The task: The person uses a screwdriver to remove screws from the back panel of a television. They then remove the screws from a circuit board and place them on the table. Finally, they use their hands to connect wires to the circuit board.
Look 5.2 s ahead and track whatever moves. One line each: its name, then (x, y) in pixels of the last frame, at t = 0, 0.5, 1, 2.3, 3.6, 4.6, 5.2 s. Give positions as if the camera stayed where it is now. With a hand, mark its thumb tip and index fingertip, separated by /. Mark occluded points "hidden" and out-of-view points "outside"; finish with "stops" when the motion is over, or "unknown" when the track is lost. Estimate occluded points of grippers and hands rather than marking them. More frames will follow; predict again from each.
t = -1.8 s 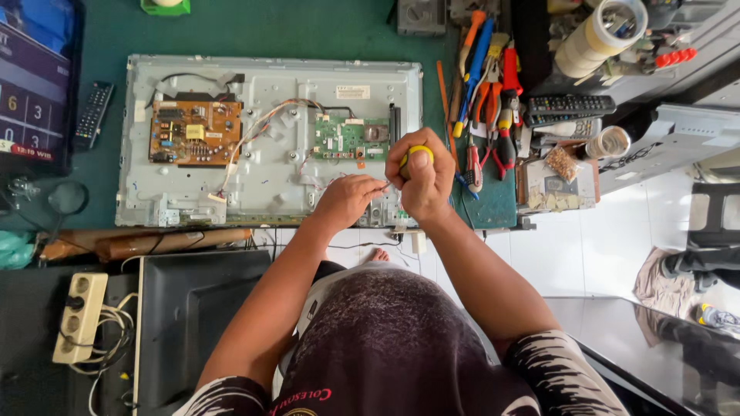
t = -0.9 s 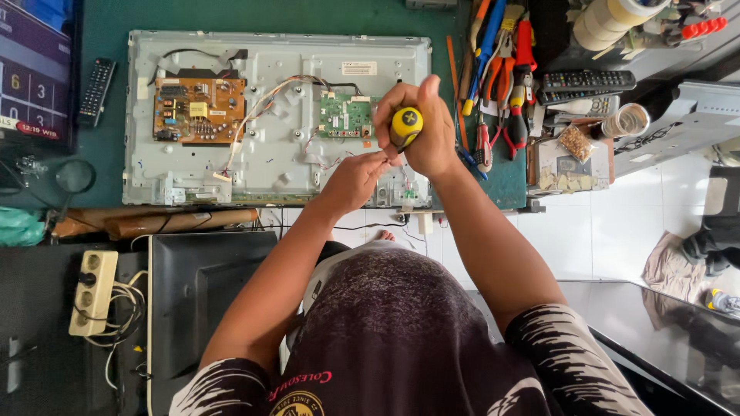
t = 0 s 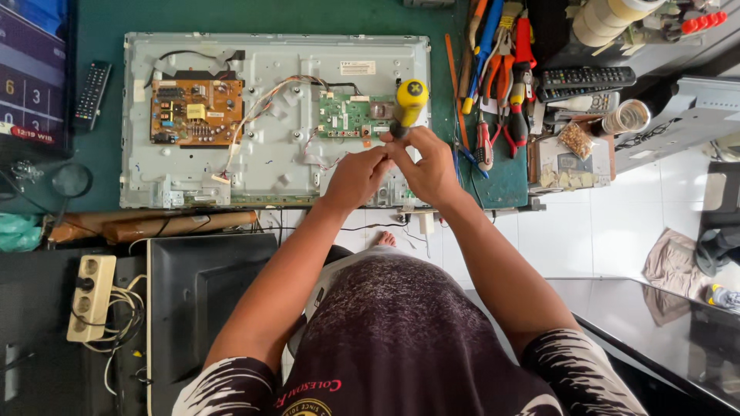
yellow and black screwdriver: (406, 110) (405, 120) (423, 115) (449, 102) (356, 128) (351, 125) (351, 121)
left hand: (388, 161)/(393, 155) (399, 168)/(394, 141) (374, 205)/(376, 180) (315, 164)/(318, 159) (332, 198)/(341, 174) (331, 205)/(329, 206) (364, 227)/(367, 214)
right hand: (389, 146)/(396, 149) (382, 150)/(388, 139) (388, 153)/(394, 133) (389, 133)/(393, 110) (331, 156)/(333, 148) stops

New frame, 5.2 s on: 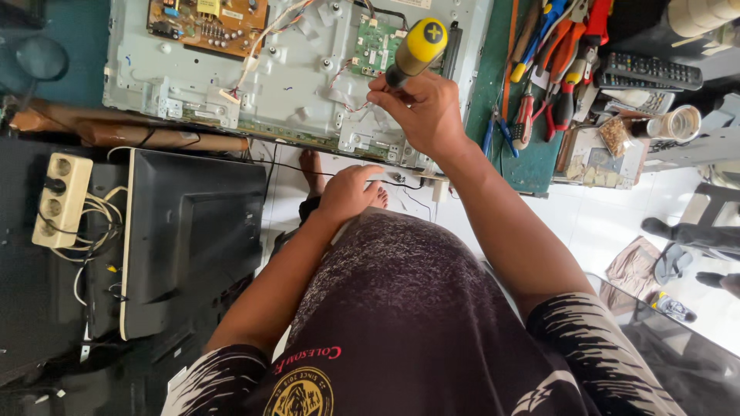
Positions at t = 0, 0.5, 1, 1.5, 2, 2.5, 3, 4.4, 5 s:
yellow and black screwdriver: (408, 60) (410, 62) (422, 76) (443, 101) (430, 123) (403, 79) (387, 70) (417, 42) (432, 52)
left hand: (378, 183)/(382, 170) (383, 191)/(396, 164) (373, 192)/(375, 175) (300, 151)/(312, 161) (379, 124)/(382, 120) (381, 123)/(388, 118) (381, 116)/(376, 110) (360, 124)/(364, 115) (366, 130)/(368, 125)
right hand: (371, 95)/(375, 89) (373, 97)/(377, 91) (378, 99)/(383, 90) (383, 106)/(394, 98) (379, 114)/(390, 110) (422, 58)/(386, 70) (422, 84)/(365, 71) (371, 88)/(383, 55) (373, 94)/(390, 64)

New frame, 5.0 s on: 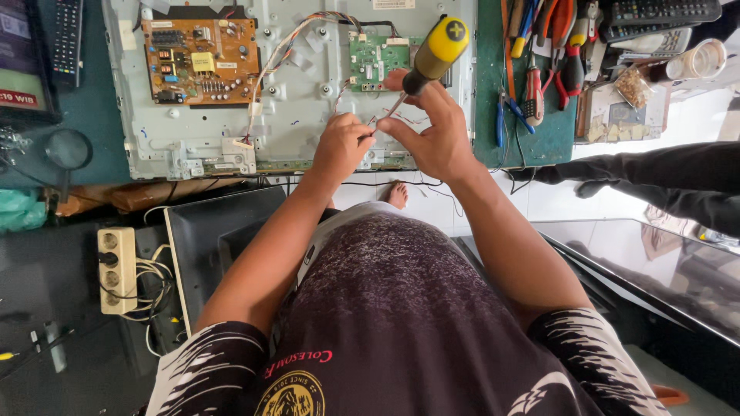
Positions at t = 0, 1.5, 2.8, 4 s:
yellow and black screwdriver: (427, 65) (405, 129) (394, 128) (398, 130)
left hand: (372, 138)/(373, 133) (360, 159)/(374, 148) (384, 142)/(370, 139) (367, 158)/(359, 161)
right hand: (377, 119)/(388, 85) (384, 143)/(383, 133) (365, 140)/(366, 134) (376, 145)/(379, 137)

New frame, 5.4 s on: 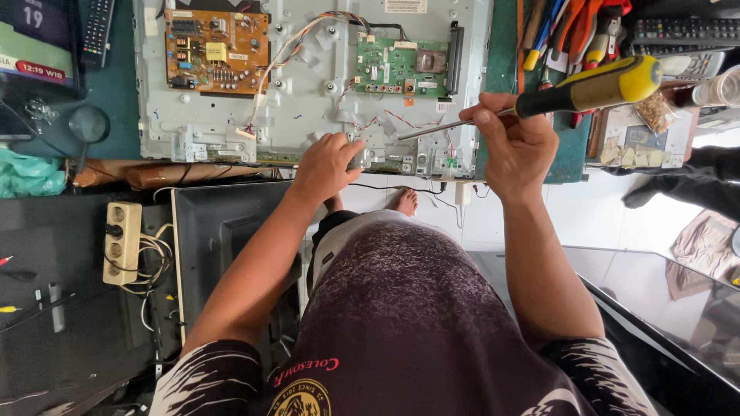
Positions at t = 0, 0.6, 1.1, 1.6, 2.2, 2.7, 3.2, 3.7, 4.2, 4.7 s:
yellow and black screwdriver: (553, 99) (578, 104) (606, 107) (585, 159) (563, 130) (568, 137) (641, 135) (664, 182) (521, 147) (500, 150)
small metal bracket: (361, 155) (364, 143) (343, 58) outside outside outside hidden hidden hidden hidden
left hand: (357, 169)/(362, 143) (348, 158)/(350, 158) (330, 73)/(328, 68) outside outside outside (367, 82)/(373, 69) (413, 176)/(424, 146) (414, 173)/(432, 151) (414, 175)/(430, 152)
right hand: (480, 114)/(478, 104) (506, 112)/(504, 103) (521, 107)/(528, 93) (520, 143)/(522, 131) (500, 120)/(503, 107) (503, 125)/(507, 115) (567, 122)/(575, 111) (586, 167)/(590, 157) (471, 149)/(475, 141) (456, 154)/(458, 146)

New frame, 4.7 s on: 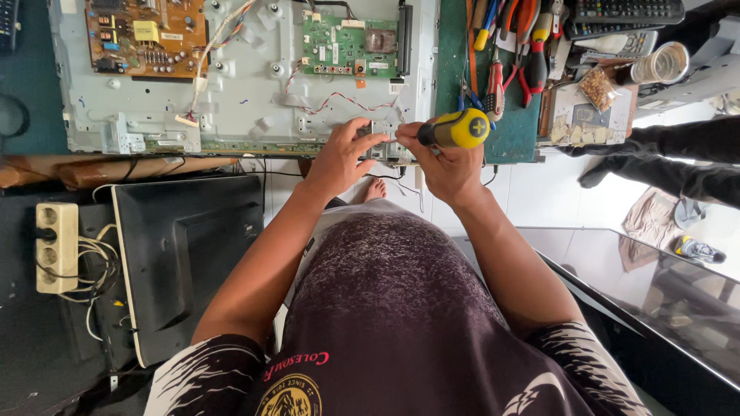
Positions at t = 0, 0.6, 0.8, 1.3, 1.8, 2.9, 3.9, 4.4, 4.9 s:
yellow and black screwdriver: (445, 132) (433, 112) (437, 123) (400, 104) (411, 107) (436, 101) (543, 95) (555, 90) (582, 94)
small metal bracket: (379, 141) (379, 141) (379, 141) (379, 141) (379, 141) (379, 141) (379, 141) (379, 141) (386, 156)
left hand: (371, 163)/(385, 138) (396, 138)/(397, 127) (388, 144)/(391, 134) (398, 132)/(377, 132) (394, 134)/(390, 125) (370, 164)/(374, 129) (361, 117)/(365, 109) (377, 162)/(372, 162) (383, 183)/(374, 181)
right hand: (403, 137)/(403, 129) (451, 151)/(438, 54) (436, 119)/(394, 106) (369, 152)/(378, 125) (383, 128)/(389, 117) (387, 127)/(394, 114) (463, 104)/(467, 93) (479, 99)/(484, 89) (499, 97)/(506, 85)

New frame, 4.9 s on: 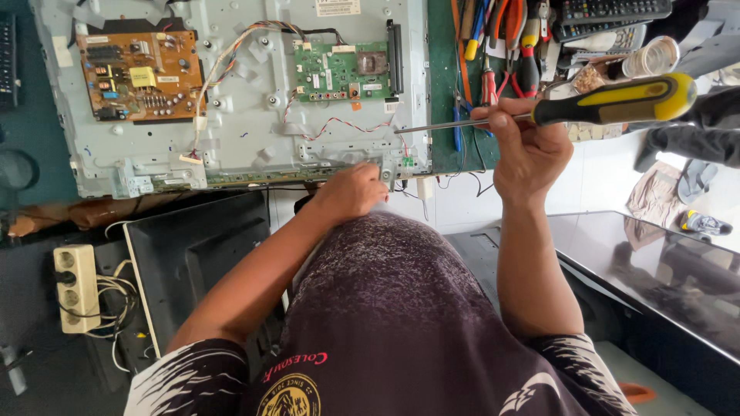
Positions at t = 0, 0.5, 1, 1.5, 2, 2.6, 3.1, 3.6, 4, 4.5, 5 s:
yellow and black screwdriver: (572, 110) (609, 80) (549, 122) (516, 142) (564, 143) (567, 126) (497, 142) (230, 127) (219, 141) (148, 131) (152, 131)
small metal bracket: (385, 171) (308, 67) outside outside hidden hidden hidden hidden hidden hidden hidden
wire harness with white connector: (222, 61) (222, 61) (222, 61) (222, 61) (222, 61) (222, 61) (222, 61) (222, 61) (185, 74) (114, 92) (114, 92)
left hand: (385, 196)/(376, 195) (312, 99)/(315, 82) outside outside unknown
right hand: (492, 117)/(497, 105) (529, 76)/(535, 67) (491, 103)/(493, 98) (461, 120)/(464, 117) (513, 119)/(515, 118) (528, 123)/(530, 119) (439, 131)/(445, 132) (192, 143)/(193, 137) (181, 154)/(181, 148) (131, 156)/(130, 151) (136, 156)/(134, 149)

